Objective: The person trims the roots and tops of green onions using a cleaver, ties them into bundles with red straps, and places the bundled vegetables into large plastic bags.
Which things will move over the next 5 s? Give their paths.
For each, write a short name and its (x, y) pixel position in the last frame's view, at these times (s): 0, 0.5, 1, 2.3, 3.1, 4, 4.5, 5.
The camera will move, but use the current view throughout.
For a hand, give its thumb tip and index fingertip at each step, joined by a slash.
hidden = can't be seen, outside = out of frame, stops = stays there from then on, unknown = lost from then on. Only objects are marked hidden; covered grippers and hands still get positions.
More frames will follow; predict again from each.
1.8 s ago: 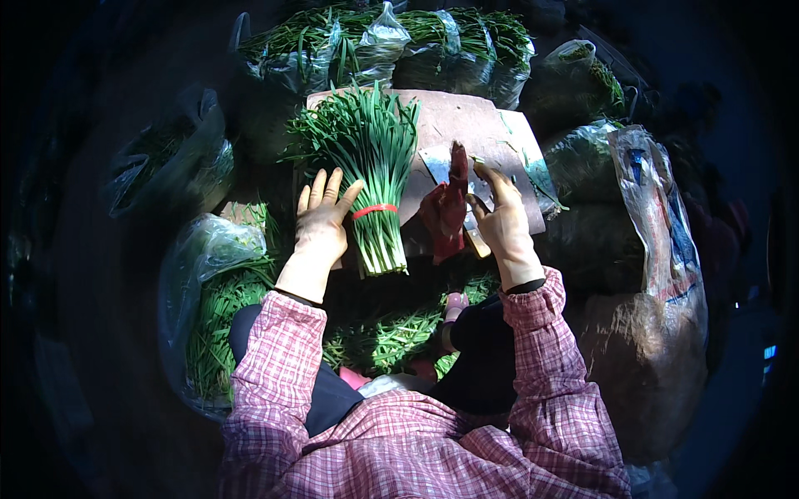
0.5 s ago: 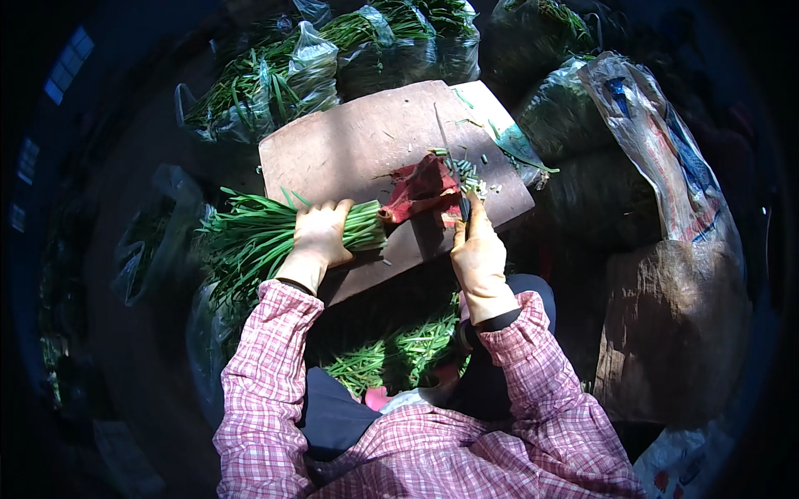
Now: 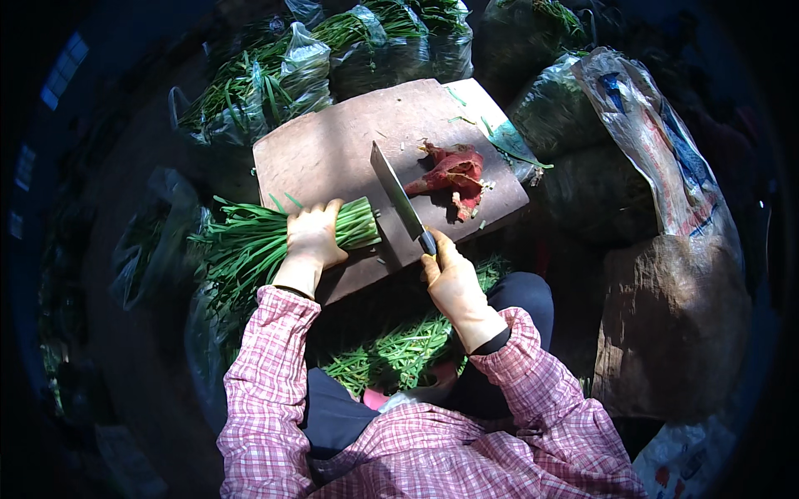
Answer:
green onion bundle tied with red strap: (285, 235) (291, 235) (284, 244) (442, 256) (589, 442) (508, 437) hidden hidden
cleaver with wooden handle: (402, 202) (377, 197) (371, 188) (371, 188) (371, 188) (371, 188) (371, 188) (381, 195)
left hand: (341, 255)/(338, 202) (345, 256)/(344, 202) (296, 283)/(288, 227) (389, 310)/(423, 288) (439, 271)/(455, 256) (421, 330)/(419, 297) (371, 304)/(374, 288) (432, 239)/(440, 214)
right hand: (425, 256)/(432, 228) (397, 240)/(403, 236) (370, 257)/(352, 193) (422, 345)/(440, 303) (578, 442)/(584, 422) (480, 436)/(494, 433) (515, 356)/(515, 352) (464, 185)/(463, 155)

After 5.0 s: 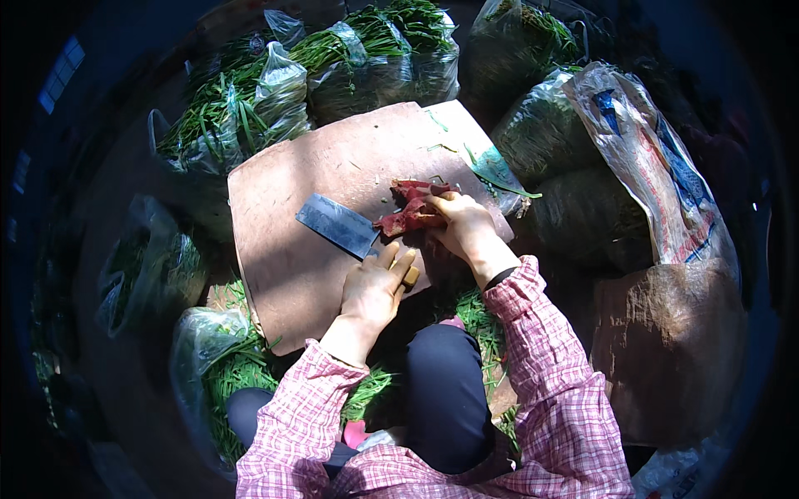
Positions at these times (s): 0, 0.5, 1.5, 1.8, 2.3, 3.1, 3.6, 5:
cleaver with wooden handle: (350, 233) (342, 248) (380, 247) (432, 246) (413, 240) (431, 218) (426, 212) (426, 212)
red cloth rag: (416, 208) (425, 150) (416, 148) stops
red tie strap: hidden hidden hidden hidden hidden hidden (520, 337) (332, 338)
left hand: (400, 282)/(408, 257) (394, 282)/(404, 263) (305, 277)/(307, 261) (295, 305)/(297, 289) (269, 299)/(268, 283) (275, 274)/(273, 257) (373, 370)/(383, 355) (332, 330)/(346, 310)
right hand: (435, 222)/(432, 191) (450, 148)/(451, 135) (437, 281)/(414, 250) (488, 270)/(475, 245) (470, 268)/(454, 244) (464, 263)/(455, 237) (525, 347)/(526, 349) (485, 321)/(465, 288)

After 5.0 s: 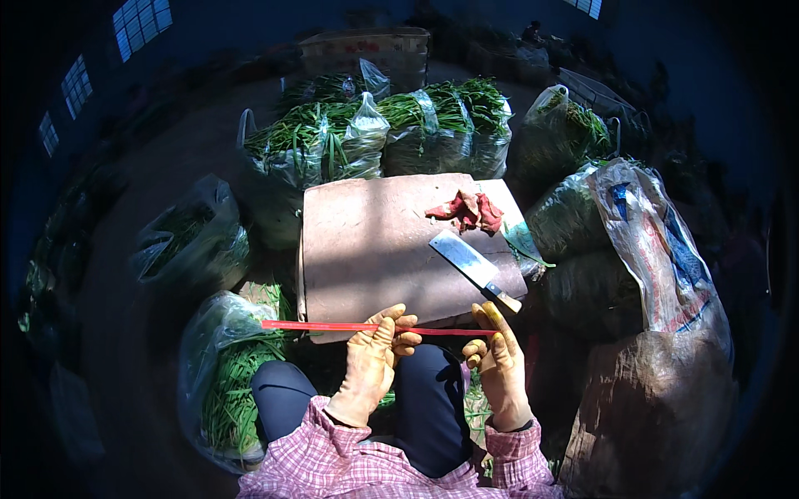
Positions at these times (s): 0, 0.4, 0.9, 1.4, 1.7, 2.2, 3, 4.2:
red tie strap: (381, 328) (391, 340) (381, 284) (356, 269) stops
left hand: (386, 318)/(399, 309) (299, 320)/(303, 305) (317, 272)/(328, 269) (222, 333)/(227, 329) (246, 442)/(244, 439) (252, 350)/(252, 343) (300, 314)/(282, 312) (241, 369)/(245, 363)
right hand: (501, 335)/(490, 313) (507, 315)/(492, 300) (464, 253)/(452, 255) (462, 231)/(455, 227) (429, 243)/(423, 240) (305, 383)/(298, 380) (321, 395)/(313, 387) (307, 287)/(305, 293)

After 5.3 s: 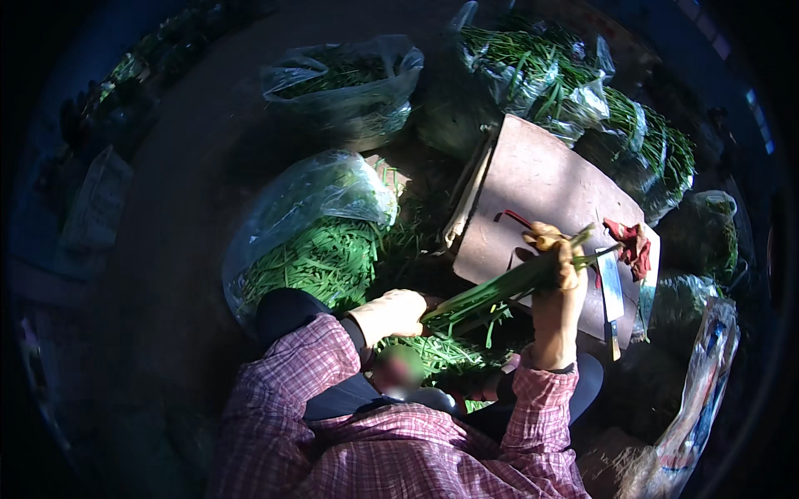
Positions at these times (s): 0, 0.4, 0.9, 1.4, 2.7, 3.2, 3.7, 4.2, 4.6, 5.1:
loose bunch of green onions: (506, 287) (462, 245) (327, 280) (280, 283) (412, 240) (504, 130) (494, 138) (386, 250) (359, 226) (383, 218)
left hand: (422, 325)/(426, 307) (276, 268)/(274, 265) (276, 294)/(265, 283) (279, 301)/(267, 280) (368, 247)/(411, 257) (516, 210)/(524, 188) (495, 195)/(496, 184) (378, 235)/(373, 200) (340, 208)/(336, 184) (412, 242)/(411, 212)
right hand: (566, 246)/(549, 237) (451, 210)/(446, 193) (320, 280)/(315, 275) (290, 284)/(275, 269) (391, 336)/(368, 323) (537, 235)/(569, 162) (540, 218)/(543, 188) (492, 299)/(491, 265) (508, 328)/(511, 327) (469, 274)/(467, 255)

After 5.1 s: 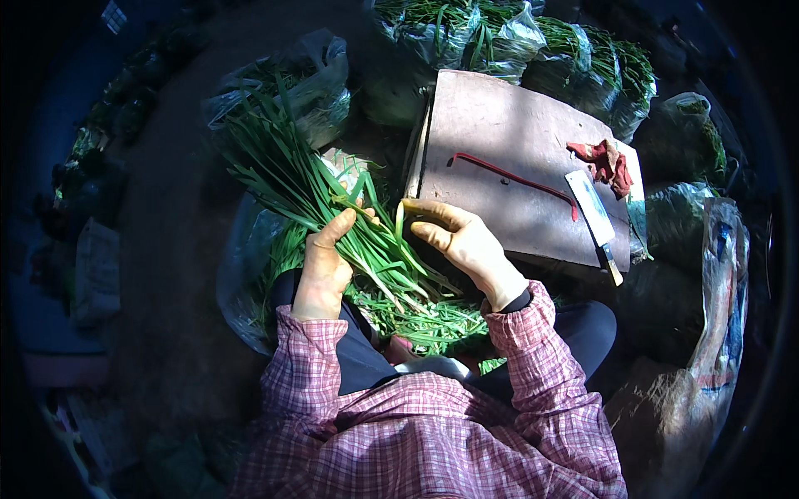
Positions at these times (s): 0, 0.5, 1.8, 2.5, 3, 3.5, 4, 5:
loose bunch of green onions: (322, 203) (325, 224) (325, 209) (322, 217) (324, 212) (323, 215) (352, 227) (345, 209)
left hand: (353, 216)/(350, 191) (326, 215)/(330, 204) (347, 207)/(341, 196) (300, 196)/(301, 193) (303, 193)/(307, 188) (298, 197)/(304, 194) (322, 205)/(332, 202) (366, 214)/(370, 198)
right hand: (419, 232)/(416, 214) (469, 243)/(468, 242) (410, 251)/(419, 249) (453, 257)/(457, 259) (441, 270)/(425, 269) (504, 276)/(489, 287) (448, 240)/(447, 231) (415, 278)/(417, 238)

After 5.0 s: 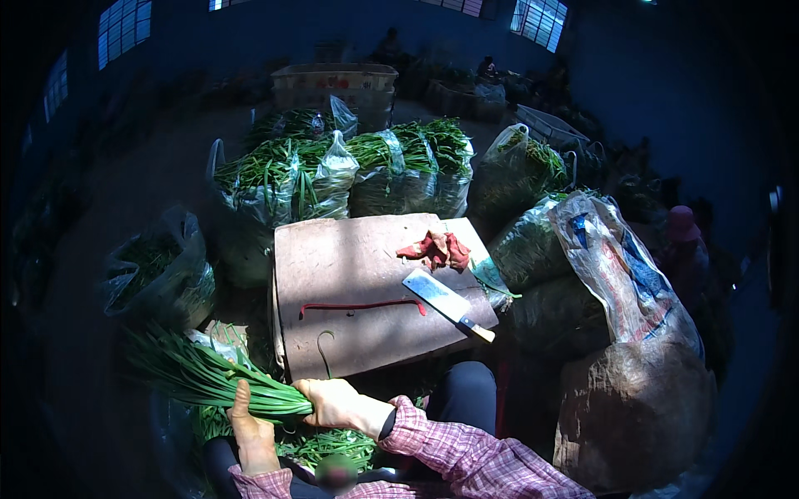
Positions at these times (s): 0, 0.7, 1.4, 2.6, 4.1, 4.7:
red cloth rag: (437, 249) (437, 249) (437, 249) (437, 249) (292, 363) (283, 365)
loose bunch of green onions: (225, 380) (233, 393) (241, 395) (222, 382) (221, 347) (216, 352)
left hand: (241, 381)/(241, 366) (216, 376)/(222, 368) (227, 379)/(230, 368) (200, 364)/(209, 354) (232, 337)/(227, 325) (228, 343)/(217, 332)
right hand: (304, 418)/(291, 386) (320, 379)/(325, 366) (320, 377)/(317, 368) (347, 346)/(346, 341) (303, 347)/(296, 328) (301, 351)/(299, 341)

